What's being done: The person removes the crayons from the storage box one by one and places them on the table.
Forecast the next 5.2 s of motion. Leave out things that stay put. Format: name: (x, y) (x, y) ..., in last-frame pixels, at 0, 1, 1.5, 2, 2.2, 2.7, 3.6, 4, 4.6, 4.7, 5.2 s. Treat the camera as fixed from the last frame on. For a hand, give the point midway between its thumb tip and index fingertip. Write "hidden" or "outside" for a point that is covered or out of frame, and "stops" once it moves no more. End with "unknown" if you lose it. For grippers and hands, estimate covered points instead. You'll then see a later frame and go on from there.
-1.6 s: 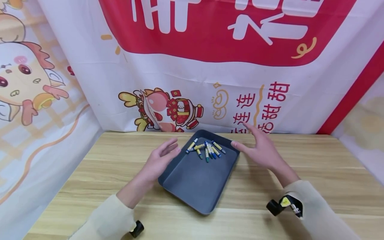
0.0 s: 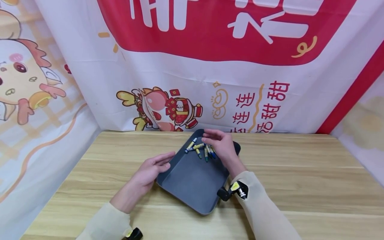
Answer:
blue crayon with yellow wrapper: (198, 146) (198, 146) (198, 147) (198, 148) (199, 147) (205, 141) (229, 134) (241, 135) (251, 144) (251, 144) (249, 146)
right hand: (201, 133) (200, 143) (198, 145) (196, 147) (197, 145) (203, 139) (229, 133) (240, 134) (250, 142) (249, 143) (248, 145)

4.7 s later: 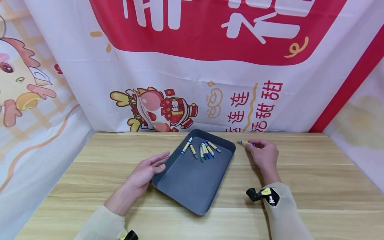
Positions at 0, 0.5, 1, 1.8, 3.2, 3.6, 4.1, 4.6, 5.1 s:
right hand: (244, 142) (243, 144) (243, 145) (242, 141) (218, 136) (208, 136) (202, 140) (202, 143) (198, 146)

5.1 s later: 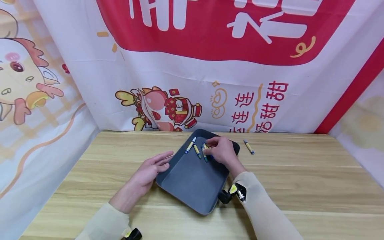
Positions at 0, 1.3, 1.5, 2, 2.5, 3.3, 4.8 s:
dark blue crayon with yellow wrapper: hidden (202, 151) (202, 151) (200, 152) (200, 151) (207, 142) (250, 135)
right hand: (202, 146) (198, 150) (197, 150) (196, 152) (196, 150) (205, 143) (247, 135)

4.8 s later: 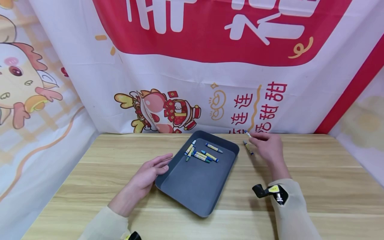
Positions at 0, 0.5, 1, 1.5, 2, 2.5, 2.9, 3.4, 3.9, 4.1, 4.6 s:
dark blue crayon with yellow wrapper: (250, 136) (251, 141) (251, 144) (250, 145) (250, 145) stops

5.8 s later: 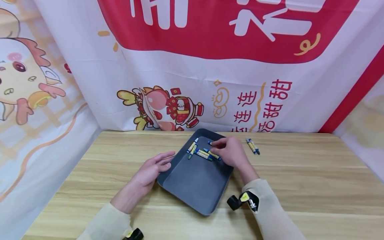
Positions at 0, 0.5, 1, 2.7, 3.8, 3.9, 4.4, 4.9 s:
light blue crayon with yellow wrapper: (213, 154) (212, 154) (211, 153) (226, 136) (249, 134) (251, 136) (255, 140) (256, 142)
right hand: (208, 147) (209, 151) (206, 152) (224, 136) (247, 134) (248, 135) (252, 139) (253, 142)

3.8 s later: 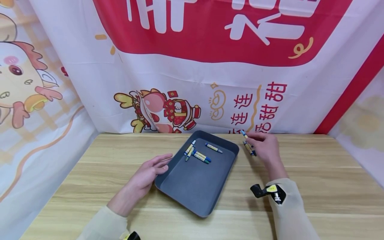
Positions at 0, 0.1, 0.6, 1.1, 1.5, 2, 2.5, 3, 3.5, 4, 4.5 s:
light blue crayon with yellow wrapper: (246, 136) (247, 137) (252, 142) (253, 143) (253, 144) (253, 145) (253, 145) (253, 145) (255, 148) stops
right hand: (243, 135) (245, 136) (249, 141) (249, 143) (249, 143) (249, 143) (249, 143) (250, 141) (249, 136) (240, 132) (228, 134)

